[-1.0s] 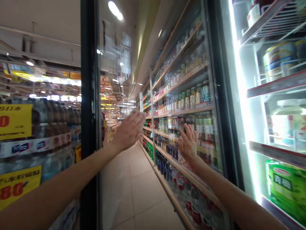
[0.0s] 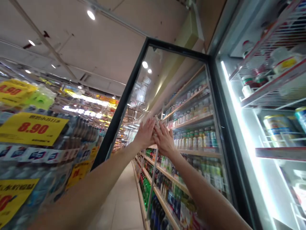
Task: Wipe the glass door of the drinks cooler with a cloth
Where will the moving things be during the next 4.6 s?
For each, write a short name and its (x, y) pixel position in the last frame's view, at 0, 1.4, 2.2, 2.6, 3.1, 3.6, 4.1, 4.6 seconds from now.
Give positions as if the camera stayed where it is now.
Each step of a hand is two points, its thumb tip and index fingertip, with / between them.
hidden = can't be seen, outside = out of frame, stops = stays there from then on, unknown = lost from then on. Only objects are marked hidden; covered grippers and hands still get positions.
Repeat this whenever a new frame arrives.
small pale wiping cloth: (157, 122) (213, 130) (174, 118) (178, 118) (157, 114) (174, 121) (201, 132) (195, 134)
black-framed glass cooler door: (165, 160) (165, 158) (163, 158) (161, 157) (166, 157) (164, 152) (163, 152) (162, 153)
left hand: (157, 139)/(154, 122) (151, 128)/(148, 118) (150, 130)/(148, 120) (141, 128)/(141, 119) (127, 125)/(129, 115) (140, 131)/(139, 122) (148, 137)/(144, 125) (149, 139)/(145, 127)
right hand: (155, 135)/(154, 125) (207, 130)/(204, 127) (172, 126)/(171, 120) (173, 121)/(173, 115) (147, 122)/(148, 116) (168, 127)/(168, 121) (194, 136)/(194, 130) (189, 140)/(189, 133)

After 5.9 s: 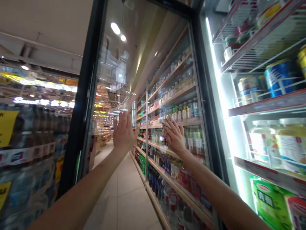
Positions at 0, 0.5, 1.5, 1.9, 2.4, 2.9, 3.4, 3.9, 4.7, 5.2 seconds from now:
small pale wiping cloth: (167, 123) (166, 128) (154, 130) (156, 118) (133, 108) (104, 136) (143, 135) (148, 143) (182, 119) (192, 126)
black-framed glass cooler door: (147, 127) (148, 130) (149, 132) (150, 132) (150, 132) (152, 131) (150, 130) (150, 130) (148, 130) (146, 129)
left hand: (139, 126)/(131, 114) (139, 135)/(134, 122) (139, 144)/(136, 130) (138, 146)/(135, 132) (116, 154)/(114, 138) (91, 153)/(88, 136) (114, 157)/(113, 140) (132, 155)/(131, 139) (142, 154)/(142, 141) (147, 158)/(148, 144)
right hand: (170, 133)/(166, 125) (167, 138)/(164, 131) (158, 141)/(153, 134) (157, 130)/(155, 119) (134, 123)/(128, 114) (112, 150)/(103, 144) (144, 147)/(138, 139) (153, 154)/(145, 147) (180, 129)/(177, 119) (191, 134)/(189, 125)

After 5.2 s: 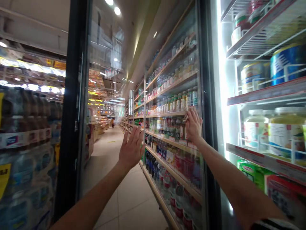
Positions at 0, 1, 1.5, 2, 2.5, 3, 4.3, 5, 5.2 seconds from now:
small pale wiping cloth: (189, 114) (178, 132) (167, 126) (153, 120) (145, 127) (133, 125) (132, 113) (178, 101) (191, 102)
left hand: (144, 144)/(145, 130) (143, 159)/(144, 145) (136, 161)/(137, 146) (121, 155)/(119, 140) (118, 157)/(118, 142) (113, 159)/(116, 145) (115, 129)/(111, 116) (127, 114)/(123, 102) (127, 115)/(123, 101)
right hand: (187, 123)/(186, 113) (174, 144)/(173, 133) (164, 140)/(162, 130) (151, 134)/(146, 125) (146, 141)/(139, 133) (138, 137)/(130, 130) (137, 121)/(128, 115) (177, 108)/(174, 99) (185, 104)/(186, 96)

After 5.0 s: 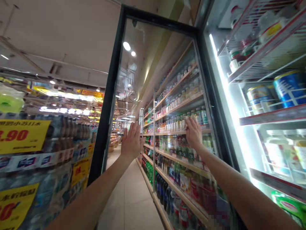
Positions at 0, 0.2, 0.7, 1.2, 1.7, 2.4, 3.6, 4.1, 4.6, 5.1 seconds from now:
small pale wiping cloth: (189, 122) (203, 123) (185, 113) (170, 112) (143, 111) (113, 152) (147, 135) (155, 144) (162, 169) (176, 172)
black-framed glass cooler door: (160, 134) (159, 134) (158, 134) (162, 135) (161, 136) (160, 136) (162, 138) (162, 137) (160, 139) (158, 140)
left hand: (144, 137)/(141, 126) (144, 137)/(141, 125) (143, 138)/(140, 127) (135, 139)/(133, 128) (119, 137)/(122, 127) (96, 143)/(98, 129) (131, 153)/(128, 139) (133, 159)/(130, 145) (141, 171)/(139, 156) (163, 189)/(164, 172)
right hand: (189, 129)/(186, 121) (197, 125)/(196, 117) (183, 120)/(180, 111) (167, 119)/(165, 110) (143, 120)/(139, 112) (118, 160)/(110, 156) (149, 146)/(142, 139) (157, 155)/(151, 149) (164, 178)/(157, 171) (180, 180)/(172, 172)

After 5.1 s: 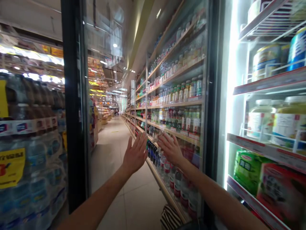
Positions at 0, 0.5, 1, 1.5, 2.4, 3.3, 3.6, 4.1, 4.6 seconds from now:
small pale wiping cloth: (162, 137) (188, 136) (198, 138) (166, 132) (128, 130) (98, 129) (115, 157) (133, 147) (150, 136)
black-framed glass cooler door: (146, 107) (144, 109) (144, 110) (147, 110) (150, 108) (151, 108) (151, 107) (152, 108) (149, 109)
left hand: (148, 149)/(149, 136) (157, 154)/(160, 142) (154, 159)/(156, 146) (138, 160)/(137, 147) (110, 179)/(112, 163) (100, 206)/(106, 187) (97, 195)/(99, 176) (109, 168)/(108, 152) (127, 161)/(126, 147)
right hand: (165, 143)/(158, 137) (187, 143)/(185, 133) (192, 145)/(195, 135) (163, 145)/(159, 136) (130, 147)/(123, 141) (102, 147)/(92, 141) (120, 162)/(110, 159) (136, 154)/(130, 148) (149, 148)/(144, 140)

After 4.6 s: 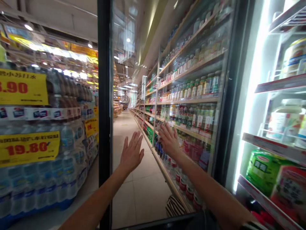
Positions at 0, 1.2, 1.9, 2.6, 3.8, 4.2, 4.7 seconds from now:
small pale wiping cloth: (164, 128) (185, 140) (172, 132) (174, 126) (134, 109) (146, 125) (139, 127)
black-framed glass cooler door: (165, 103) (164, 103) (157, 104) (155, 104) (167, 102) (167, 105) (168, 105)
left hand: (143, 148)/(143, 136) (168, 148)/(170, 136) (178, 147)/(181, 136) (176, 139)/(178, 128) (140, 118)/(140, 107) (149, 133)/(148, 125) (144, 137)/(143, 128)
right hand: (162, 139)/(158, 131) (181, 146)/(180, 137) (196, 136)/(197, 127) (210, 137)/(212, 128) (185, 124)/(188, 114) (172, 129)/(174, 119) (172, 130)/(174, 120)

